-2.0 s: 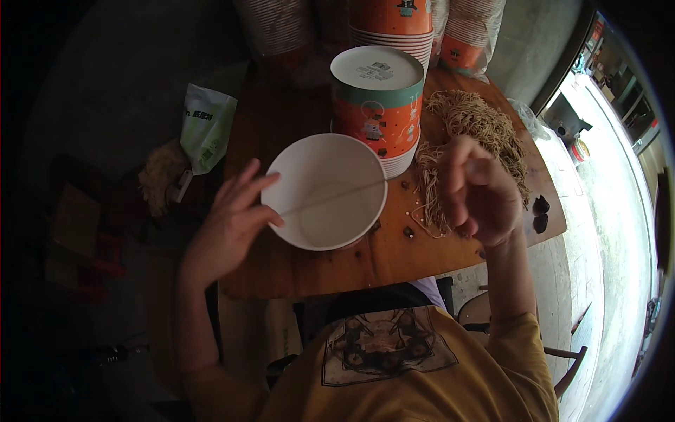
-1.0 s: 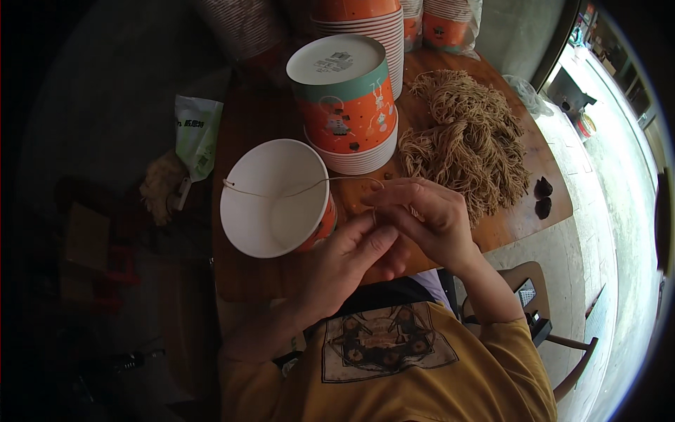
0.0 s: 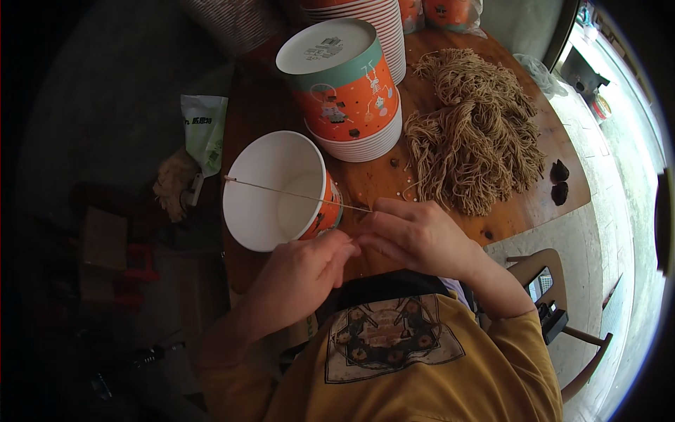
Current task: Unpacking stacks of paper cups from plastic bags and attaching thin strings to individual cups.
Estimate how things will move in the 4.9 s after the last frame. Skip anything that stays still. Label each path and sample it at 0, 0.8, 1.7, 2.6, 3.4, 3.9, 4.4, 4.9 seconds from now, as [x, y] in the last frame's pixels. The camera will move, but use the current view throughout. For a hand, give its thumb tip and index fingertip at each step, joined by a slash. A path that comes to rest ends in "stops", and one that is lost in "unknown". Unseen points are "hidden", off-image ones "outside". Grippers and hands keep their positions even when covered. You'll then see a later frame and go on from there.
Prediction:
thin twine string: [311, 198] [287, 182] [290, 183] [258, 182] [321, 151] [266, 182] stops
left hand: [345, 254]/[343, 259] [302, 219]/[305, 195] [317, 204]/[320, 204] [321, 160]/[329, 162] [338, 172]/[347, 179] [338, 173]/[348, 175] [340, 182]/[344, 177] [341, 184]/[341, 172]
right hand: [368, 247]/[366, 231] [325, 211]/[333, 206] [335, 213]/[343, 206] [359, 186]/[342, 174] [360, 165]/[366, 153] [348, 202]/[354, 194] [373, 183]/[356, 170] [368, 186]/[360, 177]

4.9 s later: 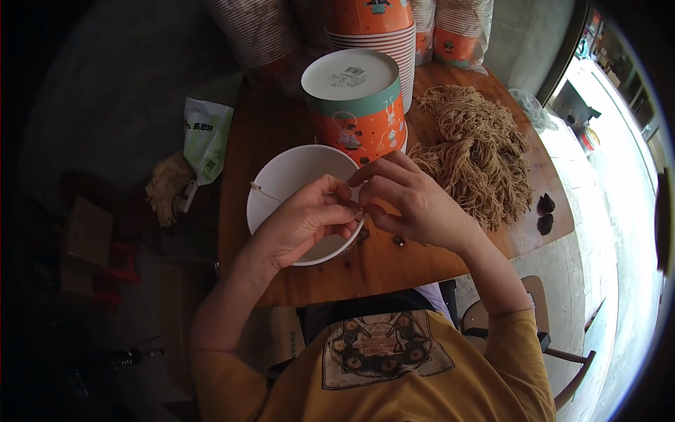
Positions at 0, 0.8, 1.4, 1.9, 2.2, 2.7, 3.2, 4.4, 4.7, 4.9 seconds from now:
thin twine string: [276, 198] [289, 200] [288, 191] [288, 190] [312, 209] [294, 193] stops
left hand: [351, 208]/[351, 196] [352, 229]/[343, 218] [345, 222]/[337, 211] [342, 220]/[335, 207] [326, 211]/[323, 199] [344, 223]/[342, 215] [341, 220]/[343, 217] [353, 213]/[351, 192] [354, 211]/[349, 190] [353, 207]/[350, 188]
right hand: [376, 211]/[371, 202] [369, 233]/[371, 221] [361, 228]/[366, 216] [356, 228]/[362, 215] [358, 227]/[362, 216] [361, 225]/[365, 215] [360, 226]/[364, 215] [367, 216]/[376, 210] [368, 216]/[379, 205] [370, 217]/[376, 202]

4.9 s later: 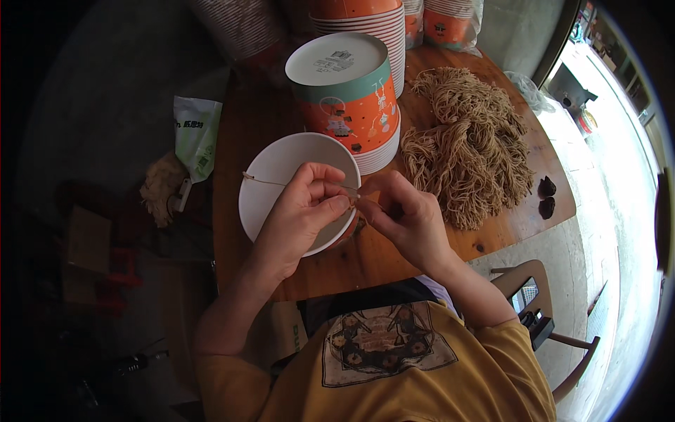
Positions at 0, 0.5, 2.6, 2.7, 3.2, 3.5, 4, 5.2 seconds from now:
orange Halloween paper cup: [298, 192] [298, 192] [291, 228] [292, 237] [248, 112] [263, 100] [254, 105] [254, 105]
thin twine string: [283, 185] [282, 182] [342, 164] [329, 172] hidden hidden hidden hidden
orange Halloween paper cup: [343, 93] [343, 93] [343, 93] [343, 93] [343, 93] [343, 93] [344, 92] [287, 205]
left hand: [346, 197]/[341, 177] [353, 195]/[342, 175] [295, 227]/[303, 203] [269, 199]/[268, 174] [222, 123]/[233, 118] [236, 114]/[239, 109] [323, 145]/[276, 112] [273, 224]/[271, 204]
right hand: [364, 207]/[369, 190] [368, 205]/[368, 195] [375, 168]/[366, 161] [359, 169]/[348, 160] [378, 192]/[367, 186] [395, 189]/[386, 186] [340, 102]/[337, 58] [414, 211]/[406, 199]

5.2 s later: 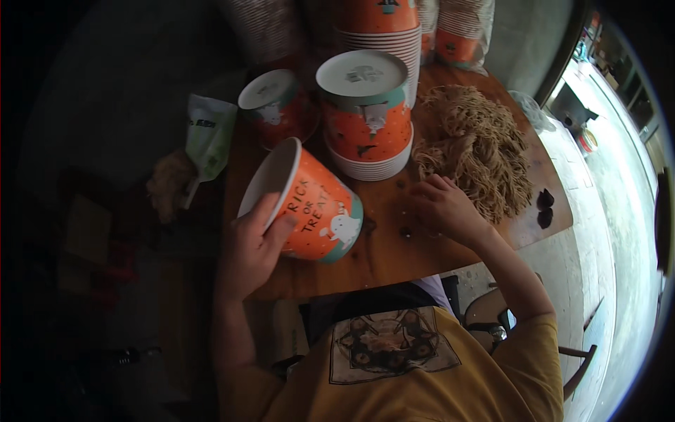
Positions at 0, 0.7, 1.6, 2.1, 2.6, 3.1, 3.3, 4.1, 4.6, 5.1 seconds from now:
orange Halloween paper cup: [304, 203] [308, 189] [295, 185] [285, 188] [289, 200] [279, 180] [278, 186] [284, 188] [293, 184] [298, 183]
thin twine string: hidden [419, 200] [369, 263] [316, 213] [314, 204] [376, 253] [379, 252] [309, 206] [313, 224] [404, 224]
left hand: [292, 217]/[290, 199] [290, 186]/[300, 158] [246, 212]/[253, 200] [253, 190]/[254, 170] [287, 132]/[286, 138] [304, 206]/[305, 186] [302, 231]/[302, 207] [280, 205]/[284, 180] [299, 213]/[303, 187] [313, 217]/[311, 193]
right hand: [420, 217]/[413, 205] [338, 235]/[332, 235] [327, 220]/[325, 221] [322, 216]/[323, 208] [325, 210]/[326, 200] [334, 191]/[338, 184] [330, 195]/[333, 190] [321, 213]/[324, 209] [325, 232]/[325, 220] [342, 234]/[341, 227]

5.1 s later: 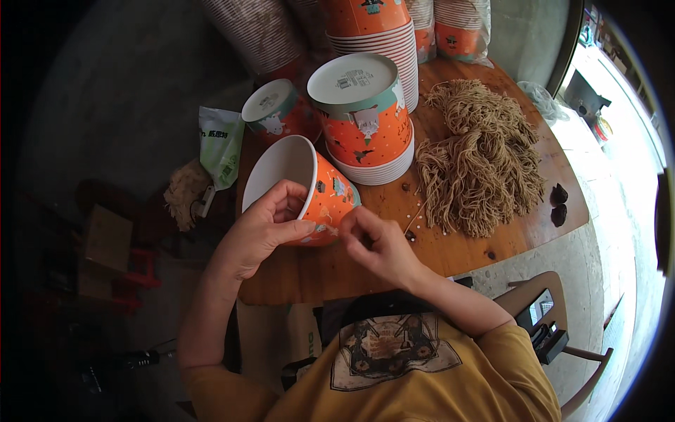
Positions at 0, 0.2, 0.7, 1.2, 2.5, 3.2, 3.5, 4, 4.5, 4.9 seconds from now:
orange Halloween paper cup: [301, 191] [297, 192] [291, 193] [287, 194] [287, 193] [286, 196] [297, 196] [318, 193] [323, 197] [336, 197]
thin twine string: [407, 228] [337, 211] [328, 200] [404, 230] [406, 234] [335, 209] [342, 205] [362, 203] [380, 182] [386, 184]
left hand: [313, 224]/[312, 201] [313, 223]/[311, 200] [309, 224]/[308, 194] [309, 224]/[305, 194] [295, 218]/[289, 201] [304, 224]/[307, 199] [317, 213]/[325, 205] [351, 195]/[348, 194] [371, 174]/[374, 180] [384, 195]/[389, 205]
right hand: [345, 239]/[343, 233] [344, 217]/[347, 215] [326, 204]/[330, 201] [324, 209]/[327, 204] [316, 205]/[316, 206] [317, 204]/[324, 202] [338, 209]/[349, 202] [376, 209]/[385, 193] [392, 199]/[389, 190] [376, 171]/[373, 165]

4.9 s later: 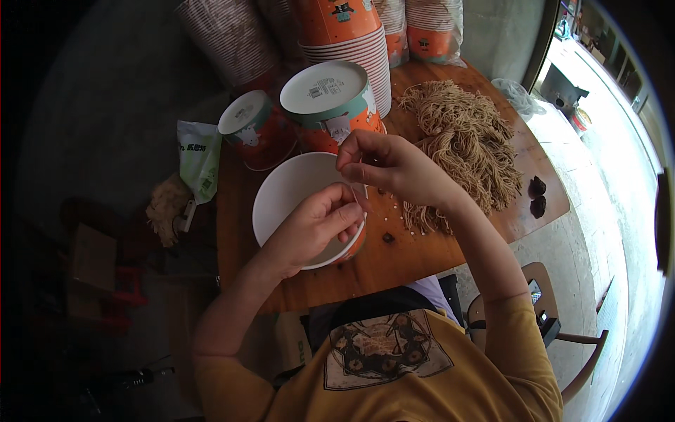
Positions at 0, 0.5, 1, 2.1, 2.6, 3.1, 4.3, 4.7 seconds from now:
thin twine string: [359, 190] [366, 189] [369, 193] [369, 208] [362, 205] [377, 215] [371, 211] [368, 210]
left hand: [357, 201]/[364, 210] [361, 196]/[366, 202] [358, 211]/[365, 203] [359, 213]/[368, 187] [336, 202]/[339, 179] [361, 213]/[357, 206] [358, 213]/[360, 212] [361, 206]/[364, 212]
right hand: [348, 178]/[345, 172] [373, 210]/[388, 205] [373, 210]/[382, 196] [372, 217]/[377, 205] [367, 216]/[375, 209] [373, 221]/[379, 214] [372, 218]/[381, 213] [375, 216]/[378, 202]

